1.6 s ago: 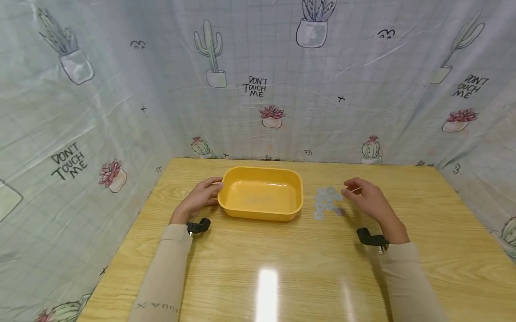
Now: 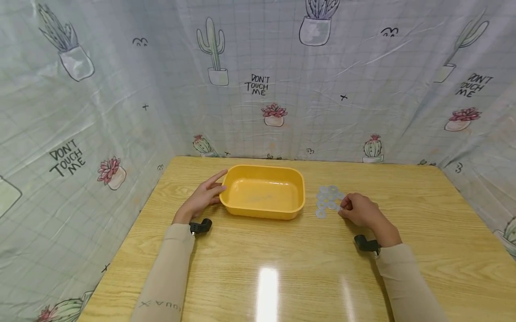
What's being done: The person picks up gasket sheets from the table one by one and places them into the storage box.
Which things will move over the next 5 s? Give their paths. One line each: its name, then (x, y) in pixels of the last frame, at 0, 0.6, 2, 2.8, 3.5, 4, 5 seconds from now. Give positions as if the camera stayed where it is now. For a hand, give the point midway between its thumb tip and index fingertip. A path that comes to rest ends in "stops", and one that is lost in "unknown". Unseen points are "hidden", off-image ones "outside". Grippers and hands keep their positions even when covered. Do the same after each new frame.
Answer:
silver metal washer gasket: (339, 208) (341, 208) (339, 204) (336, 199) (331, 194) (324, 193) (307, 194)
right hand: (340, 211) (340, 210) (338, 203) (339, 198) (335, 192) (327, 191) (309, 192)

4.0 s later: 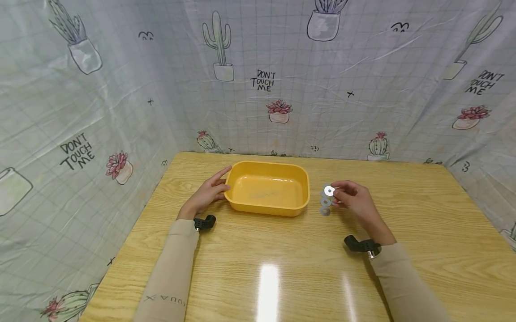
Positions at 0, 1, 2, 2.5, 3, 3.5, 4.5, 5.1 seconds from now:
silver metal washer gasket: (329, 191) (312, 191) (286, 174) (274, 173) (267, 175) (266, 179) (267, 189) (267, 189)
right hand: (332, 189) (314, 189) (288, 173) (275, 171) (266, 173) (266, 178) (268, 184) (275, 163)

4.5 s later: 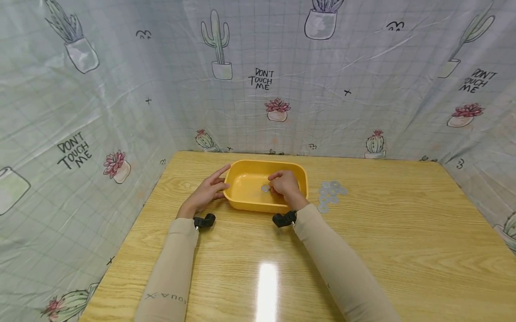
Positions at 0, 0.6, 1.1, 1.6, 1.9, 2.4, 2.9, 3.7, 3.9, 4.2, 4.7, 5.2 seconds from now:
right hand: (267, 183) (274, 161) (329, 166) (342, 179) (345, 185) (342, 191) (341, 193) (342, 193) (341, 195) (344, 196) (344, 193) (344, 190)

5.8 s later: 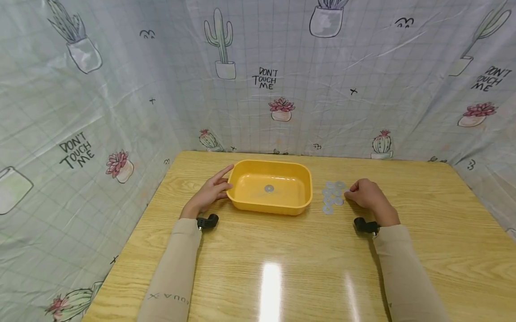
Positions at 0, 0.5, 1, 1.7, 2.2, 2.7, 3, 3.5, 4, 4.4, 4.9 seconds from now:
silver metal washer gasket: (347, 190) (347, 191) (346, 192) (344, 189) (347, 187) (342, 183) (340, 180) (336, 176) (332, 174) (328, 174) (321, 172)
right hand: (348, 195) (347, 193) (347, 193) (347, 192) (347, 189) (342, 182) (341, 179) (337, 175) (334, 173) (329, 173) (321, 172)

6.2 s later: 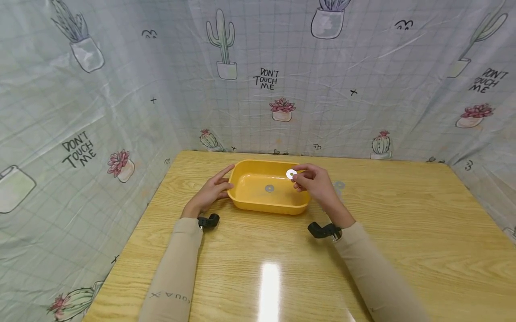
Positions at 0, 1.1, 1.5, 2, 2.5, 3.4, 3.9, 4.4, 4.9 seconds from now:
silver metal washer gasket: (291, 174) (262, 175) (256, 178) (257, 185) stops
right hand: (291, 173) (260, 174) (255, 178) (256, 184) (257, 185) (327, 167) (346, 177) (342, 184) (339, 185)

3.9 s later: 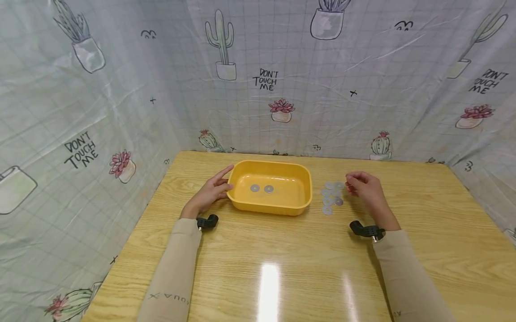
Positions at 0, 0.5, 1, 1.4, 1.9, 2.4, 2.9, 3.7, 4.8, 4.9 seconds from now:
right hand: (345, 177) (342, 184) (339, 186) (339, 187) (340, 191) (340, 190) (339, 189) (339, 185) (339, 180) (338, 180)

